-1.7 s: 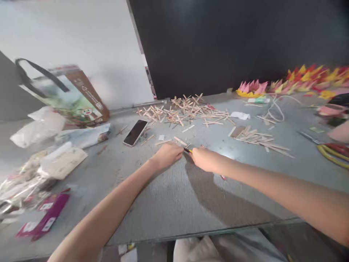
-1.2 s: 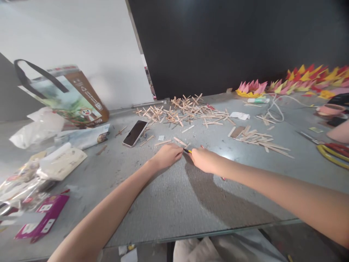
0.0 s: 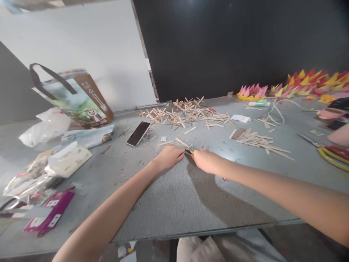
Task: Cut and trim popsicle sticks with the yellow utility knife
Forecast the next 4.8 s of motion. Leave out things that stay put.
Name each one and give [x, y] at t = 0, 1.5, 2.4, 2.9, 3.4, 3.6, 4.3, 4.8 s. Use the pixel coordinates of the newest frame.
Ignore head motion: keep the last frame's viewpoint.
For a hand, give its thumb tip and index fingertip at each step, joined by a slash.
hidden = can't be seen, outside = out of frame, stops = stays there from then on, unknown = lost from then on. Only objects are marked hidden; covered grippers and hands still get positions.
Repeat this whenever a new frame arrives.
yellow and black utility knife: [190, 152] [201, 126] [198, 133] stops
wooden popsicle stick: [187, 148] [190, 135] [188, 135] [181, 129] [190, 129] stops
left hand: [183, 153]/[181, 158] [188, 131]/[185, 141] [188, 130]/[187, 137] [187, 131]/[186, 136] [189, 131]/[190, 138] [189, 131]/[191, 138] [188, 131]/[190, 138] [189, 133]/[191, 141]
right hand: [195, 158]/[195, 160] [196, 130]/[201, 135] [193, 136]/[199, 141] [198, 134]/[191, 130] stops

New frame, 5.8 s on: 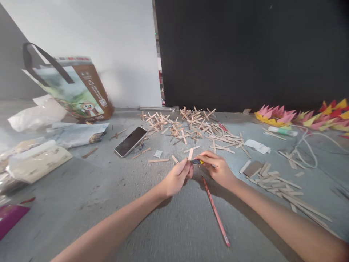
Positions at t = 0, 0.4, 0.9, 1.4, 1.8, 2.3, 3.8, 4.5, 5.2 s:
left hand: [191, 161]/[188, 174] [191, 161]/[188, 173] [192, 164]/[191, 175] [194, 165]/[191, 176] [194, 165]/[192, 175] [191, 160]/[190, 172] [195, 168]/[196, 175] [196, 172]/[195, 177] [195, 171]/[196, 174]

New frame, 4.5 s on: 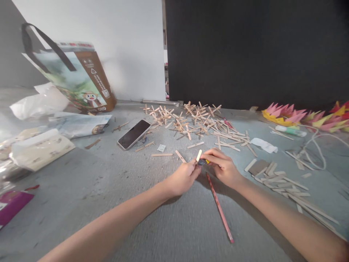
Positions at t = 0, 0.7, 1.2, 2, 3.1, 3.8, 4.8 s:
yellow and black utility knife: [207, 162] [206, 161] [206, 162] [206, 160] [204, 159] [205, 159] [210, 155]
wooden popsicle stick: [198, 156] [197, 156] [197, 156] [195, 155] [194, 152] [194, 153] [191, 151]
left hand: [200, 168]/[199, 173] [200, 167]/[201, 170] [200, 166]/[197, 174] [199, 165]/[194, 172] [198, 162]/[194, 171] [197, 162]/[194, 169] [196, 159]/[193, 169]
right hand: [213, 160]/[198, 158] [211, 160]/[198, 158] [211, 160]/[197, 157] [210, 159]/[197, 156] [207, 162]/[197, 155] [212, 159]/[198, 155] [212, 156]/[202, 150]

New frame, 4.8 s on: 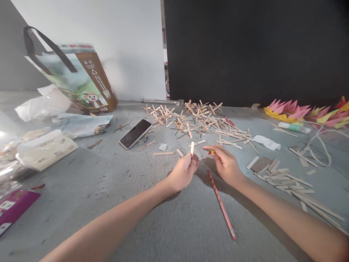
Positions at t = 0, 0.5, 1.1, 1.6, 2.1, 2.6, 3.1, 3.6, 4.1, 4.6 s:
yellow and black utility knife: [211, 153] [206, 157] stops
left hand: [197, 157]/[194, 167] [197, 158]/[194, 167] [197, 163]/[197, 169] [201, 162]/[197, 170] [201, 164]/[197, 171] [201, 165]/[198, 170] [200, 163]/[196, 171] [201, 165]/[199, 172] [200, 161]/[198, 168] [199, 159]/[198, 170]
right hand: [213, 154]/[203, 149] [213, 157]/[199, 153] stops

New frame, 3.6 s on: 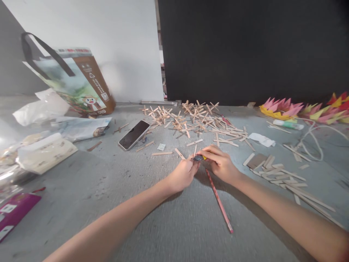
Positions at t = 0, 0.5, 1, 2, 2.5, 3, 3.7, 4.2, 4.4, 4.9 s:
left hand: [198, 163]/[197, 170] [197, 159]/[196, 166] [196, 157]/[196, 168] [199, 161]/[194, 173] [200, 163]/[194, 175] [198, 160]/[193, 173] [200, 160]/[202, 168] [198, 157]/[193, 165] [195, 154]/[197, 163] [194, 154]/[191, 165]

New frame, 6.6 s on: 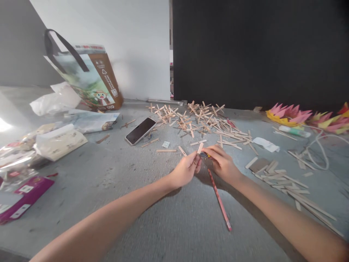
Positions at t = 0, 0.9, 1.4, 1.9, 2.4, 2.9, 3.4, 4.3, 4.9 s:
wooden popsicle stick: [200, 149] [200, 149] [200, 149] [198, 150] [198, 149] [193, 146] [197, 148] [200, 150] [195, 146]

